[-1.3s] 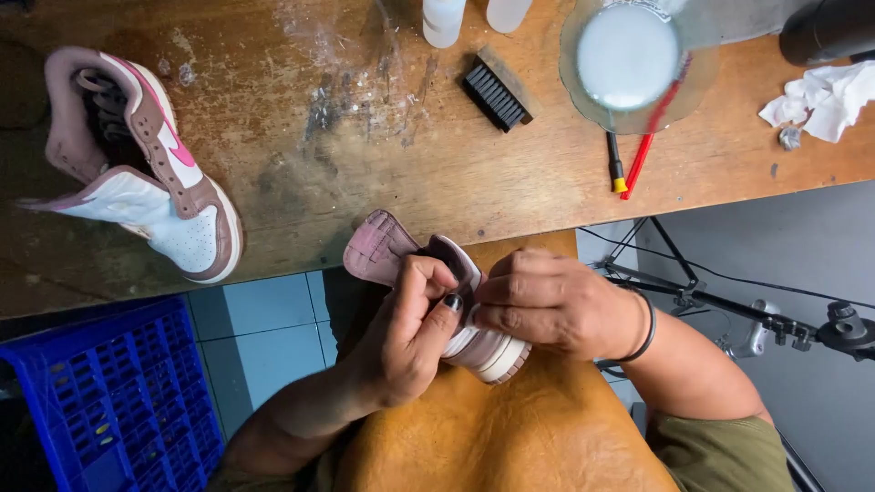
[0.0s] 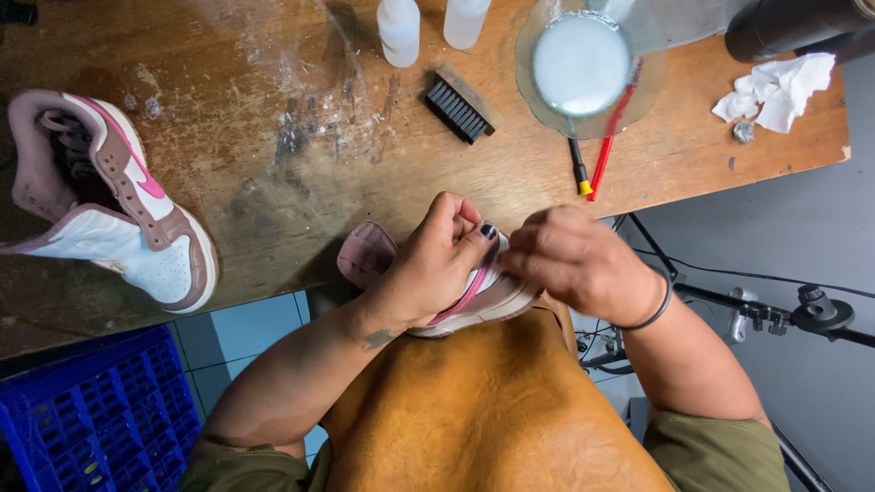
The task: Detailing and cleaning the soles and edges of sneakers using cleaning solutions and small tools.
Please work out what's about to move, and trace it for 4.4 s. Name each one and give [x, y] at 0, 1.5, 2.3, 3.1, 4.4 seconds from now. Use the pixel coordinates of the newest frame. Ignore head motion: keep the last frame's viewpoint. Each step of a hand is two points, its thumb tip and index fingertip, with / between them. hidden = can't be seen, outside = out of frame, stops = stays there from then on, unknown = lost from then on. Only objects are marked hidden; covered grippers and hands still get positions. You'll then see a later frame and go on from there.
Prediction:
pink, mauve and white sneaker: [472, 294] [463, 300] [464, 278] [426, 283] [432, 274]
small white cotton wad: hidden hidden [542, 185] [436, 286] [440, 288]
left hand: [483, 232]/[477, 219] [458, 260]/[450, 251] [449, 312]/[455, 268] [440, 310]/[425, 315] [443, 303]/[440, 300]
right hand: [522, 275]/[502, 266] [483, 277]/[476, 289] [549, 190]/[545, 188] [457, 297]/[445, 290] [464, 299]/[442, 291]

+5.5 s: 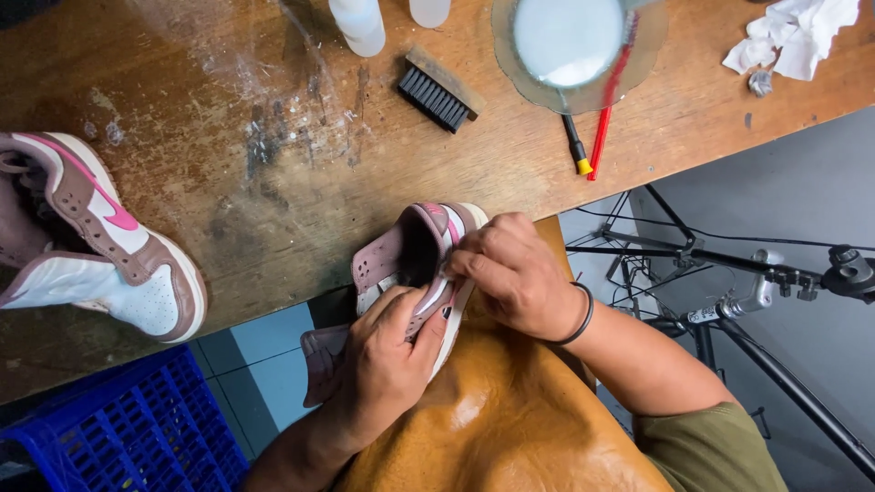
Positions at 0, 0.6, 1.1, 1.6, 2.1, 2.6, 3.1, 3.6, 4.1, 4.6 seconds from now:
pink, mauve and white sneaker: [424, 280] [422, 284] [422, 286] [421, 282] [426, 284] [426, 280] [425, 280] [424, 282] [421, 281] [402, 286]
small white cotton wad: [446, 271] [445, 257] [445, 245] [453, 232] [461, 219] [460, 225] [460, 231] [459, 237] [459, 249] [469, 215]
left hand: [436, 305]/[433, 296] [434, 308]/[433, 291] [430, 308]/[425, 266] [427, 304]/[428, 268] [430, 305]/[428, 265] [436, 302]/[434, 263] [436, 306]/[436, 266] [435, 303]/[432, 265] [429, 301]/[422, 266] [343, 248]/[385, 239]
right hand: [473, 267]/[448, 266] [456, 282]/[437, 271] [471, 256]/[445, 246] [464, 264]/[440, 254] [490, 208]/[464, 218] [462, 240]/[444, 231] [476, 229]/[456, 227] [499, 222]/[466, 250] [463, 234]/[462, 246] [478, 211]/[477, 211]

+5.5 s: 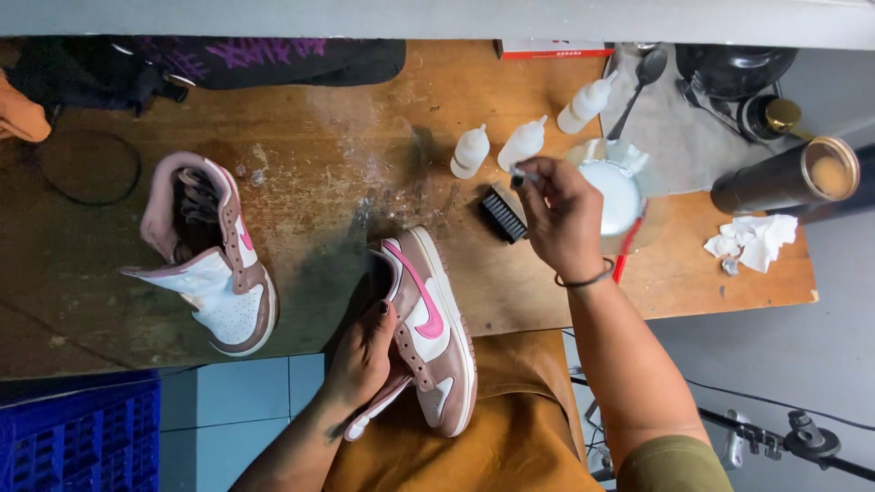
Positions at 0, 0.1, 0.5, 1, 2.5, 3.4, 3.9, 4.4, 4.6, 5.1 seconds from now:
pink, mauve and white sneaker: [427, 328] [426, 327] [412, 326] [385, 325] [364, 338] [444, 366] [453, 363] stops
small white cotton wad: [517, 175] [503, 136] [548, 147] [601, 159] hidden [469, 347] [458, 353] [470, 348] stops
translucent squeeze bottle: [469, 152] [469, 152] [465, 153] [542, 196] [476, 209] [466, 159] stops
left hand: [385, 304]/[411, 292] [384, 309]/[415, 306] [392, 318]/[401, 334] [397, 396]/[395, 394] [323, 406]/[346, 406] [426, 348]/[437, 368] [431, 346]/[440, 364] [435, 349]/[433, 380] [434, 351]/[435, 377] [430, 348]/[434, 372]
right hand: [522, 179]/[522, 170] [516, 138]/[501, 129] [482, 128]/[474, 121] [601, 161]/[606, 156] [510, 176]/[506, 177] [474, 352]/[474, 347] [465, 362]/[462, 367] [487, 364]/[473, 346] [474, 371]/[463, 354] [482, 360]/[470, 341]

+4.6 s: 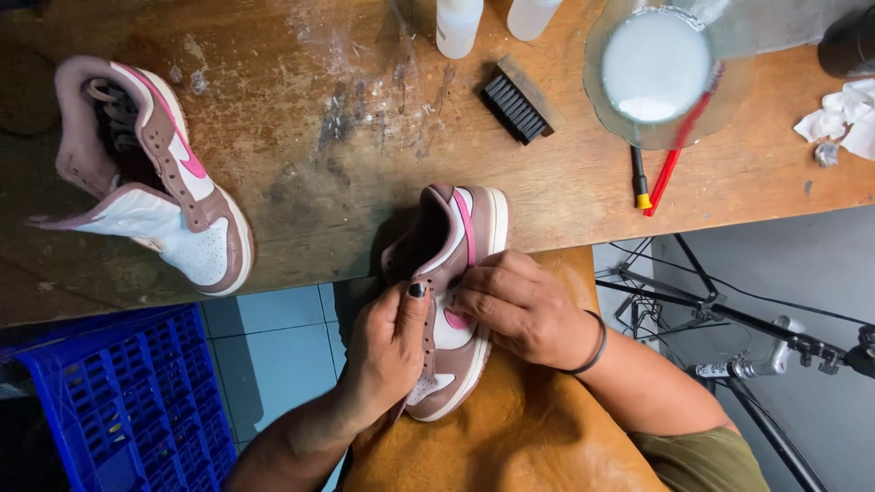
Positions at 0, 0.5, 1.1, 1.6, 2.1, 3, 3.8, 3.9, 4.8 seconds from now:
pink, mauve and white sneaker: [453, 301] [451, 301] [451, 302] [451, 293] [454, 294] [500, 237] [499, 224] [498, 224] [482, 248]
small white cotton wad: [460, 286] [458, 280] hidden hidden hidden hidden hidden hidden [529, 267]
left hand: [420, 290]/[426, 316] [415, 288]/[425, 310] [424, 293]/[427, 316] [418, 287]/[431, 312] [418, 284]/[433, 302] [475, 238]/[481, 254] [476, 241]/[480, 251] [466, 237]/[473, 249] [464, 251]/[453, 293]
right hand: [465, 316]/[452, 295] [475, 302]/[463, 278] [463, 319]/[445, 303] [440, 347]/[441, 335] [456, 358]/[451, 349] [548, 283]/[531, 283] [535, 263]/[528, 262] [539, 267]/[526, 265] [545, 265]/[531, 267]

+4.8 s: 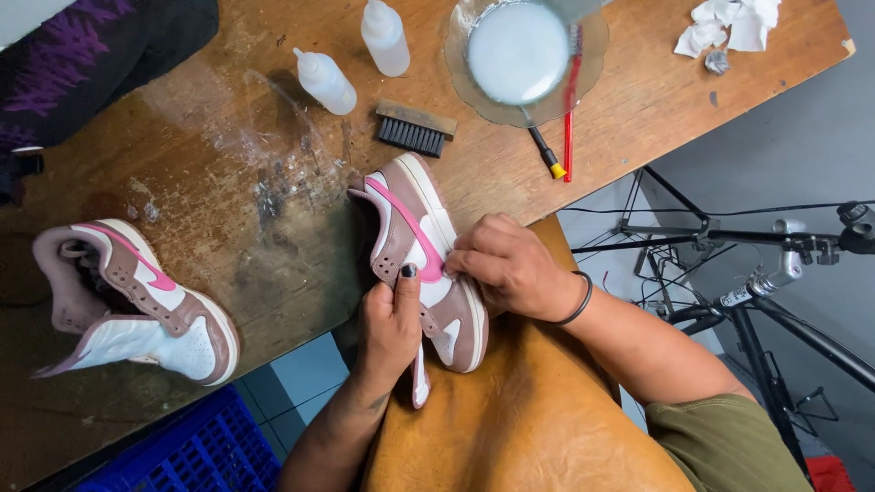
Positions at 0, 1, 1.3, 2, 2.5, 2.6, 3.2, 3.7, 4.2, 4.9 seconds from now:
pink, mauve and white sneaker: [424, 262] [404, 284] [404, 287] [405, 283] [405, 280] [408, 282] [405, 280] [402, 305] [401, 305] [363, 303]
small white cotton wad: [447, 269] hidden hidden [421, 271] hidden hidden hidden [451, 246] [438, 228] [466, 206]
left hand: [406, 272]/[414, 311] [399, 276]/[398, 322] [396, 288]/[396, 328] [395, 280]/[409, 304] [399, 284]/[406, 306] [401, 283]/[409, 305] [397, 283]/[406, 299] [394, 323]/[397, 284] [416, 281]/[417, 261] [299, 283]/[311, 248]
right hand: [456, 264]/[453, 268] [431, 279]/[429, 286] [417, 293]/[421, 296] [421, 268]/[422, 273] [420, 278]/[422, 279] [424, 295]/[426, 294] [424, 287]/[422, 292] [455, 242]/[454, 245] [437, 225]/[437, 228] [474, 200]/[473, 200]

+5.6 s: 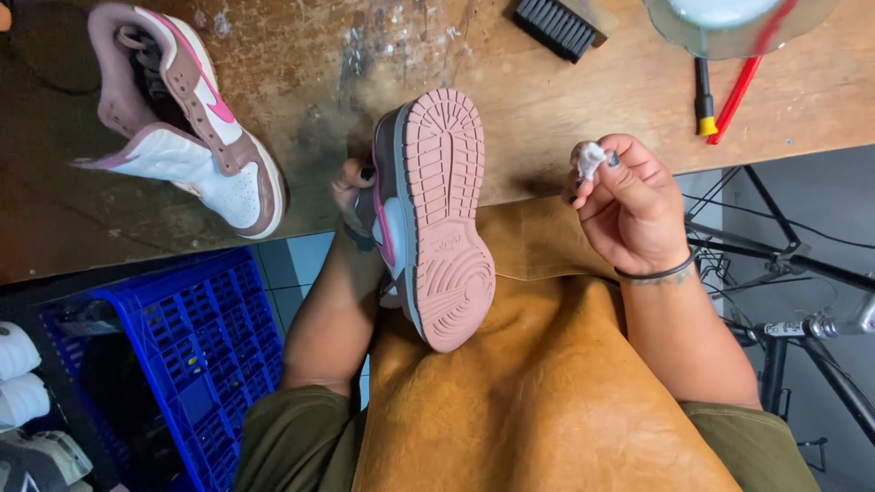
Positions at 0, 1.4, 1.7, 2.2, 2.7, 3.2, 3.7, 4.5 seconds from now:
pink, mauve and white sneaker: [435, 219] [441, 221] [474, 218] [479, 214] [481, 208] [479, 212] [476, 217] [484, 220]
small white cotton wad: [589, 160] [570, 150] [547, 142] [541, 141] [528, 186] [524, 193] [537, 187] [544, 228]
left hand: [358, 228]/[378, 197] [424, 193]/[442, 158] [488, 195]/[491, 166] [489, 189]/[496, 161] [493, 186]/[491, 159] [486, 190]/[490, 159] [488, 192]/[496, 161] [498, 235]/[486, 254]
right hand: [607, 154]/[599, 155] [580, 155]/[577, 148] [555, 144]/[546, 144] [551, 138]/[539, 145] [535, 190]/[525, 187] [537, 201]/[520, 199] [563, 219]/[537, 195] [569, 234]/[555, 234]

